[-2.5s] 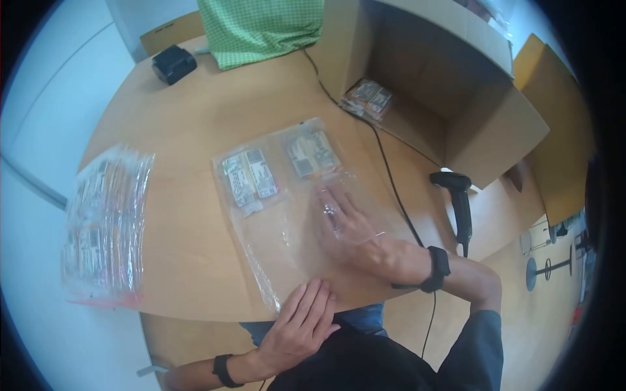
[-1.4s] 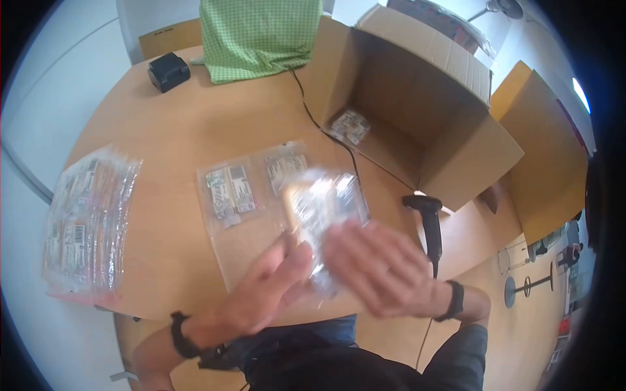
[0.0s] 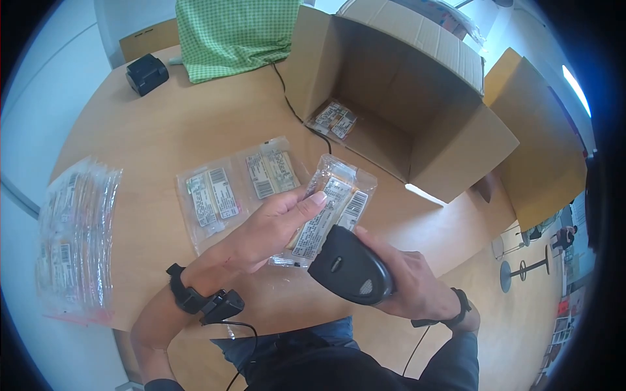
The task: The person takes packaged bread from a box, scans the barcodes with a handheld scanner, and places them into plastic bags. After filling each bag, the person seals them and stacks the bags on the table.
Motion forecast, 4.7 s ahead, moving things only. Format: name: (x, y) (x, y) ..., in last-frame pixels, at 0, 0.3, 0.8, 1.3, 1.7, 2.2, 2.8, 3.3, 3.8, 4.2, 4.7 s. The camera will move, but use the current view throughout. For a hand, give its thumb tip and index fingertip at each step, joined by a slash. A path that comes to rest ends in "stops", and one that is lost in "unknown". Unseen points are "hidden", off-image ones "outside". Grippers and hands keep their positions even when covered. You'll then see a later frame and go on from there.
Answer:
black handheld barcode scanner: (356, 268) (350, 263) (400, 229) (389, 251) (394, 250) (391, 231) (388, 224) (387, 220) (415, 222) stops
packaged white toast slice: (329, 213) (331, 212) (329, 217) (286, 203) (275, 194) (245, 194) (287, 205) (311, 211) (338, 211) (322, 216) (350, 242)
left hand: (320, 196)/(333, 197) (322, 200)/(333, 198) (313, 188)/(327, 193) (290, 190)/(308, 213) (280, 182)/(302, 201) (239, 166)/(276, 192) (277, 166)/(291, 189) (282, 157)/(309, 183) (315, 196)/(317, 192) (245, 164)/(333, 178) (341, 241)/(348, 212)
right hand: (367, 293)/(363, 226) (361, 284)/(361, 219) (389, 260)/(413, 190) (379, 284)/(406, 210) (372, 286)/(409, 213) (388, 252)/(403, 199) (384, 238)/(394, 206) (383, 233)/(402, 189) (344, 261)/(342, 218) (357, 222)/(352, 196) (380, 235)/(383, 194)

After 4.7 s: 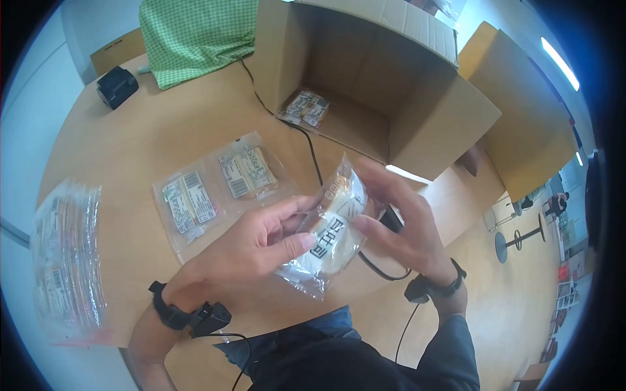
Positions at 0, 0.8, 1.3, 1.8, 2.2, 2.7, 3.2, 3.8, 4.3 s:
black handheld barcode scanner: (390, 220) (390, 220) (390, 220) (390, 220) (383, 198) (380, 215) (377, 203) (384, 203) (384, 203)
clear plastic zip bag: (239, 210) (239, 210) (239, 210) (239, 210) (239, 210) (239, 210) (239, 210) (239, 210) (242, 236)
packaged white toast slice: (329, 233) (456, 210) (347, 237) (347, 219) (308, 224) (295, 222) (293, 223) (314, 263) (337, 250)
left hand: (316, 234)/(322, 201) (290, 192)/(305, 191) (332, 238)/(335, 224) (325, 233)/(331, 211) (309, 216)/(318, 212) (302, 214)/(300, 206) (283, 202)/(293, 212) (282, 295)/(281, 277) (235, 287)/(228, 283)
right hand: (359, 222)/(358, 179) (469, 229)/(466, 214) (378, 251)/(385, 215) (373, 262)/(385, 242) (377, 250)/(390, 219) (376, 238)/(378, 181) (375, 225)/(380, 176) (331, 279)/(313, 255) (352, 262)/(336, 241)

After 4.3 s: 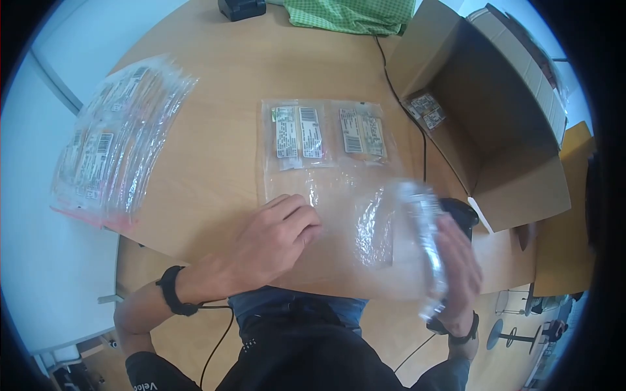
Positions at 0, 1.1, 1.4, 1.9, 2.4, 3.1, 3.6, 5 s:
clear plastic zip bag: (331, 191) (338, 182) (348, 180) stops
packaged white toast slice: (423, 244) (314, 200) (323, 219) stops
packaged white toast slice: (426, 111) (426, 111) (426, 111) (423, 108) (430, 130) (431, 127) (432, 118) (369, 153)
left hand: (320, 234)/(314, 227) (318, 249)/(323, 233) (306, 268)/(313, 208) unknown
right hand: (433, 260)/(439, 234) (361, 276)/(342, 249) (452, 199)/(450, 186) (421, 128)/(421, 103) (428, 147)/(434, 118) (441, 145)/(439, 138) (462, 146)/(460, 140) (457, 219)/(472, 196)

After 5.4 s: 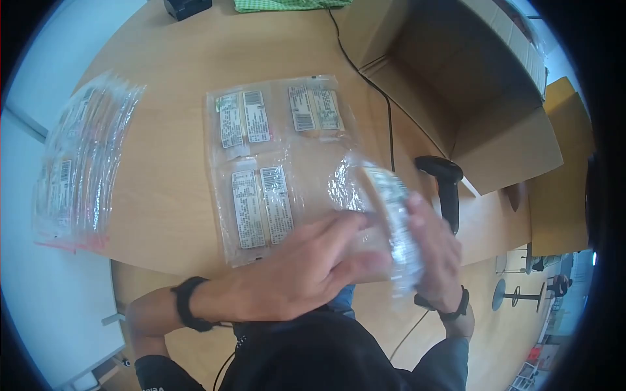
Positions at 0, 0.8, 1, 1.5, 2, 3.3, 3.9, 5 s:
clear plastic zip bag: (287, 168) (314, 172) (319, 172) (323, 169) (305, 203) (245, 213) (129, 186) (74, 163)
packaged white toast slice: (261, 204) (261, 204) (261, 204) (297, 204) (274, 243) (210, 237) (87, 236) hidden
packaged white toast slice: (391, 223) (356, 229) (356, 221) (359, 189) (351, 233) (290, 254) (136, 245) (60, 191)
packaged bread slice with barcode label: (243, 119) (243, 119) (243, 119) (276, 122) (264, 153) (224, 150) (127, 115) hidden
packaged bread slice with barcode label: (315, 109) (315, 109) (315, 109) (349, 118) (339, 151) (299, 162) (197, 97) (81, 126)
left hand: (367, 255)/(366, 221) (342, 229)/(345, 223) (343, 238)/(345, 229) (302, 291)/(305, 243) (266, 301)/(276, 285) (188, 263)/(211, 254) (65, 259)/(81, 233) (33, 207)/(48, 187)
right hand: (402, 240)/(418, 206) (373, 266)/(360, 247) (367, 272)/(359, 259) (373, 269)/(379, 220) (369, 284)/(370, 272) (338, 169)/(333, 134) (249, 67)/(262, 67) (94, 81)/(98, 87)

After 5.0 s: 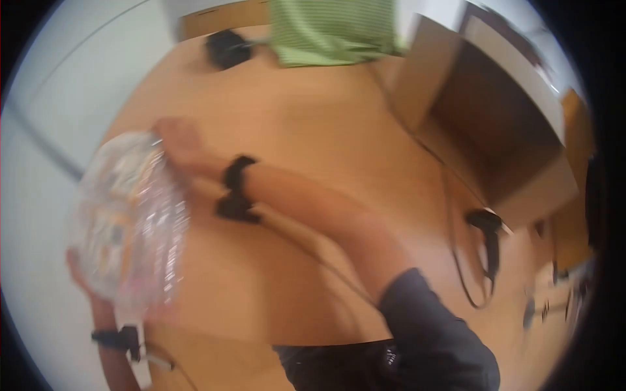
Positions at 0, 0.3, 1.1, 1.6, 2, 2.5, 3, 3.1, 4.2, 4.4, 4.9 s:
left hand: (72, 249)/(90, 229) (61, 255)/(68, 240) (314, 158)/(311, 183) (285, 127)/(285, 154) (281, 128)/(280, 159) (282, 130)/(274, 165) (282, 130)/(271, 163) (282, 130)/(271, 162) (294, 130)/(281, 160) (298, 133)/(287, 159) (347, 172)/(328, 125)
right hand: (155, 125)/(156, 132) (211, 124)/(209, 123) (350, 140)/(335, 145) (364, 129)/(371, 157) (362, 136)/(373, 164) (352, 148)/(370, 165) (358, 147)/(377, 160) (359, 145)/(377, 159) (361, 130)/(375, 148) (365, 124)/(359, 134) (336, 213)/(302, 143)

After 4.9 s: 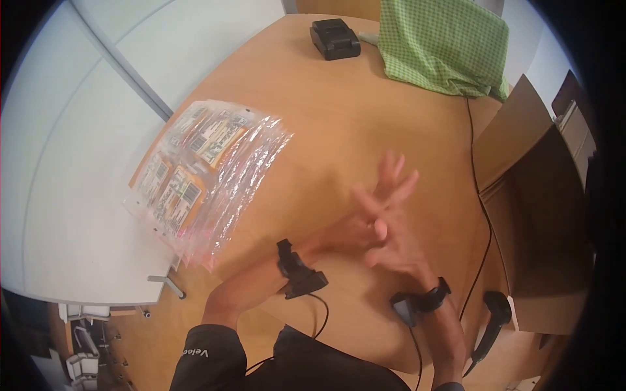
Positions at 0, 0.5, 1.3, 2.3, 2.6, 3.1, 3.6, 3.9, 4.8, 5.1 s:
clear plastic zip bag: (194, 168) (194, 168) (194, 168) (194, 168) (194, 168) (199, 187) (364, 269) (354, 273) (385, 277) (385, 277)
packaged white toast slice: (154, 179) (154, 179) (154, 179) (154, 179) (154, 179) (154, 179) (154, 179) (382, 328) (511, 240) (505, 235)
packaged white toast slice: (180, 199) (180, 199) (180, 199) (180, 199) (180, 199) (297, 242) (409, 273) (403, 300) (536, 215) (547, 226)
packaged bread slice with barcode label: (191, 125) (191, 125) (191, 125) (191, 125) (191, 125) (228, 185) (304, 287) (321, 300) (405, 344) (405, 344)
packaged bread slice with barcode label: (219, 139) (219, 139) (219, 139) (219, 139) (219, 139) (232, 148) (331, 227) (334, 232) (348, 236) (348, 236)
left hand: (386, 228)/(397, 168) (381, 235)/(386, 182) (385, 230)/(388, 185) (378, 188)/(374, 189) (190, 258)/(163, 235) (226, 219)/(206, 227) (348, 325)/(364, 254) (354, 341)/(366, 277) (360, 348)/(371, 289) (325, 322)/(313, 260)
right hand: (363, 256)/(365, 182) (364, 210)/(365, 226) (367, 214)/(362, 218) (389, 189)/(384, 175) (373, 205)/(367, 196) (352, 374)/(347, 356) (421, 280)/(434, 259) (413, 311)/(413, 273) (533, 205)/(530, 201) (539, 220)/(538, 216)

